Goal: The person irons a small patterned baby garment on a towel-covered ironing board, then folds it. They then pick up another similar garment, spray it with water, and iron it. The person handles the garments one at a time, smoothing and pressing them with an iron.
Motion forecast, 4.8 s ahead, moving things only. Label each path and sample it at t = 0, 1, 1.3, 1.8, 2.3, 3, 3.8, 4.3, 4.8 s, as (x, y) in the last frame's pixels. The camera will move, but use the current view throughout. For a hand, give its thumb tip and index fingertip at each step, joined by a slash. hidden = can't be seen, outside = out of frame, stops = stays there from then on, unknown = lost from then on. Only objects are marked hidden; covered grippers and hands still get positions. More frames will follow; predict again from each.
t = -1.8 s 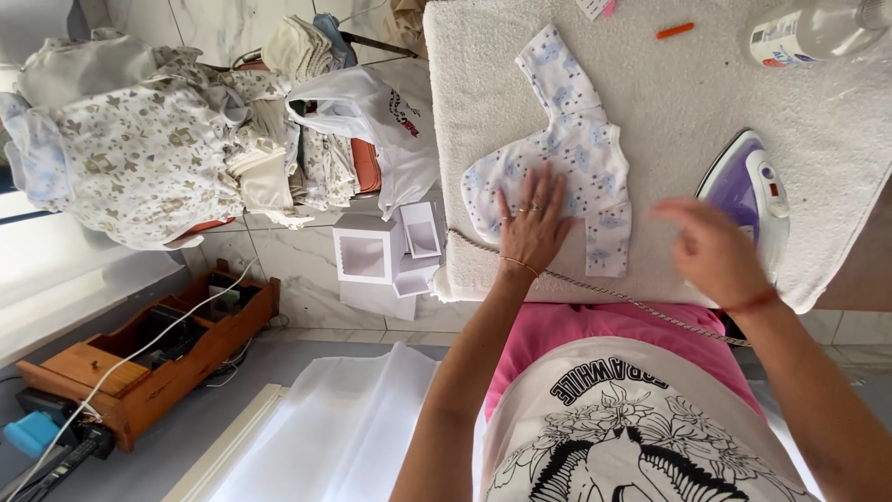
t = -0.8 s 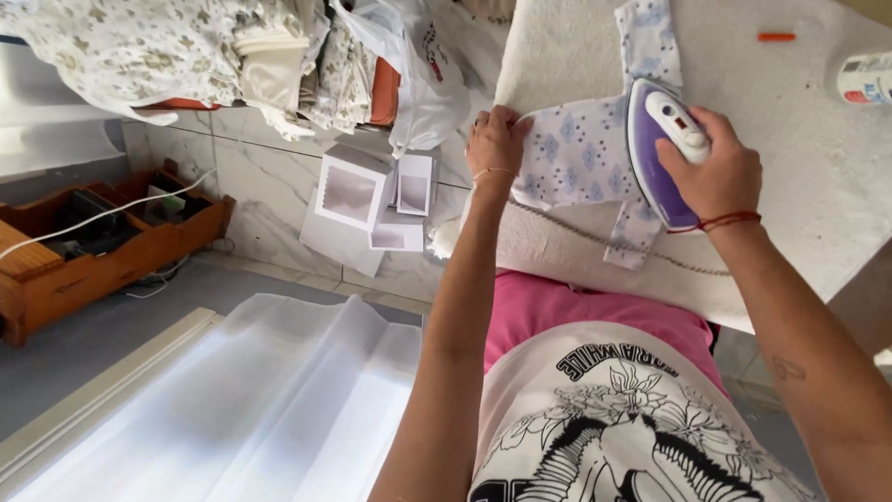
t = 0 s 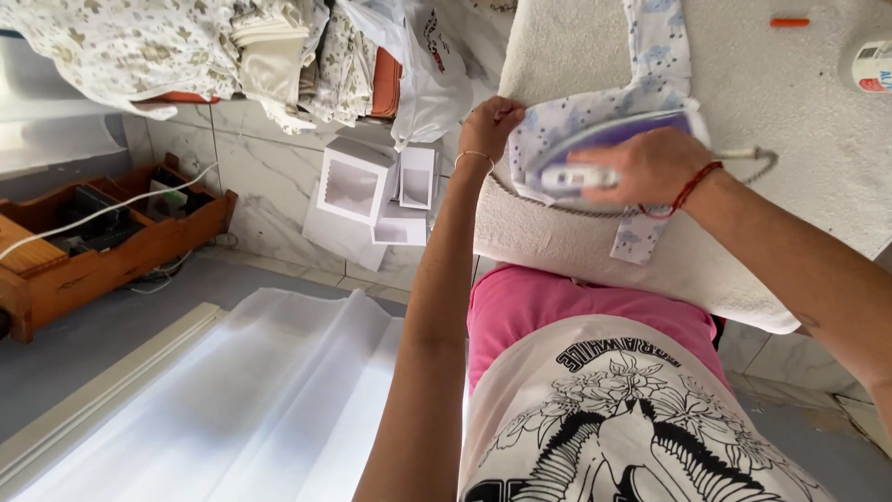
small blue-patterned baby wrap top: (606, 119) (635, 144) (641, 147) (666, 131) (630, 119) (632, 131) (614, 137) (672, 120) (667, 136)
purple and white iron: (610, 156) (791, 201) stops
left hand: (526, 113)/(520, 110) (618, 162)/(606, 163) (669, 54)/(631, 48) (697, 64)/(691, 56) (655, 142)/(695, 123) (630, 127)/(636, 69) (565, 160)/(531, 151) (666, 171)/(688, 141) (630, 99)/(636, 76)
right hand: (584, 193)/(574, 162) (798, 197)/(875, 162) (654, 236)/(682, 237) (721, 145)/(701, 151) (733, 113)/(711, 125) (652, 143)/(684, 93) (624, 169)/(642, 123) (678, 128)/(690, 121) (668, 148)/(679, 143)

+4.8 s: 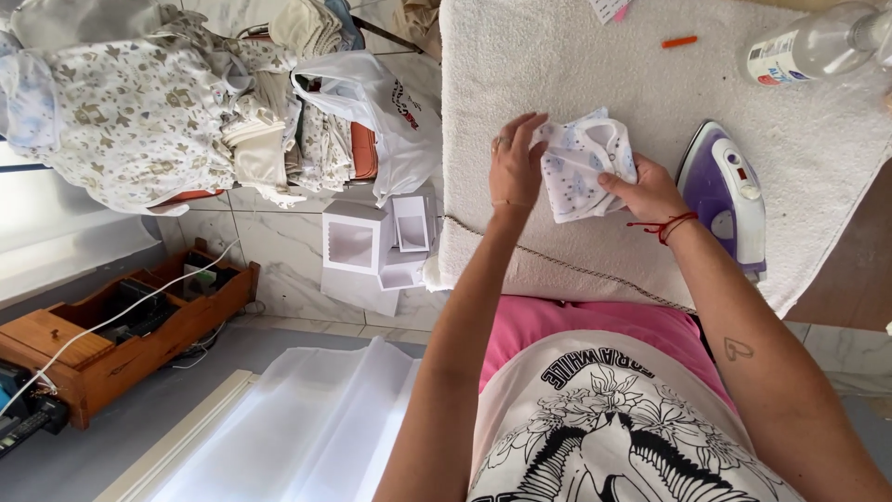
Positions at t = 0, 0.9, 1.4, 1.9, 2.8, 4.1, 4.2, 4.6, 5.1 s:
small blue-patterned baby wrap top: (585, 165) (570, 156) (591, 125) (560, 148) (575, 137) (548, 61) (538, 42) (520, 33) (525, 61)
left hand: (545, 139)/(544, 120) (577, 185)/(546, 128) (585, 169)/(572, 163) (509, 194)/(495, 182) (506, 143)/(496, 145) (497, 78)/(469, 70) (475, 79)/(438, 61) (379, 212)/(372, 204) (119, 169)/(126, 169)
right hand: (587, 175)/(601, 167) (564, 171)/(586, 121) (621, 120)/(609, 118) (601, 173)/(618, 167) (598, 134)/(615, 131) (550, 61)/(574, 40) (555, 52)/(579, 24) (476, 125)/(468, 76) (370, 238)/(384, 207)

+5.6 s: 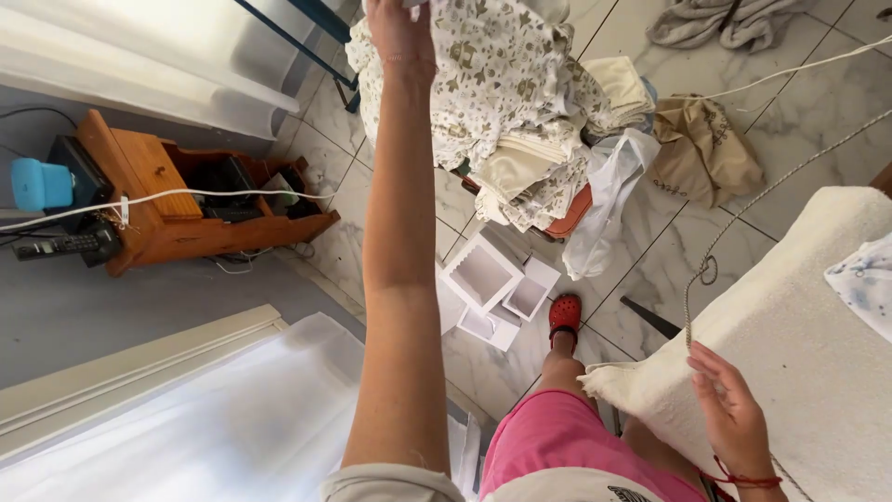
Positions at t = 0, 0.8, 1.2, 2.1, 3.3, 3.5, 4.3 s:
blue-patterned baby garment with white lining: (404, 6) outside outside outside outside outside outside
left hand: outside (739, 452)/(799, 463) (830, 451)/(835, 421) outside (854, 500)/(840, 491) outside outside/(882, 384)
right hand: (698, 377)/(692, 349) outside outside unknown

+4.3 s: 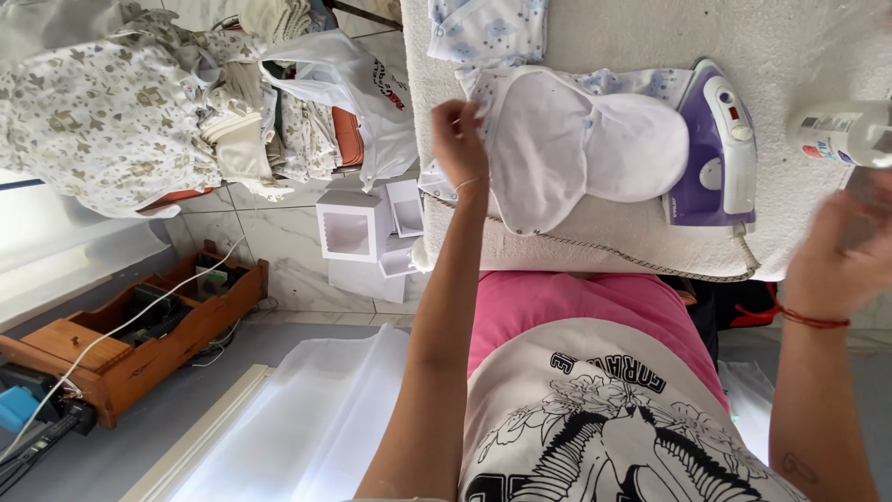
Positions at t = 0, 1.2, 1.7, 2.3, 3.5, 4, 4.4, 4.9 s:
purple and white iron: (716, 146) (725, 150) (722, 213) (552, 202) (523, 164) (520, 154) (538, 180) (551, 168)
blue-patterned baby garment with white lining: (564, 142) (571, 137) (570, 138) (602, 131) (568, 126) (573, 124) (572, 128) (575, 120)
left hand: (471, 104)/(467, 110) (594, 209)/(588, 180) (614, 196)/(631, 185) (624, 90)/(636, 80) (476, 69)/(456, 83) stops
right hand: (849, 197)/(861, 179) (723, 184)/(781, 137) (724, 250)/(780, 194) (537, 226)/(571, 187) (508, 188)/(521, 135) (502, 177)/(521, 121) (528, 198)/(544, 147) (542, 195)/(551, 138)

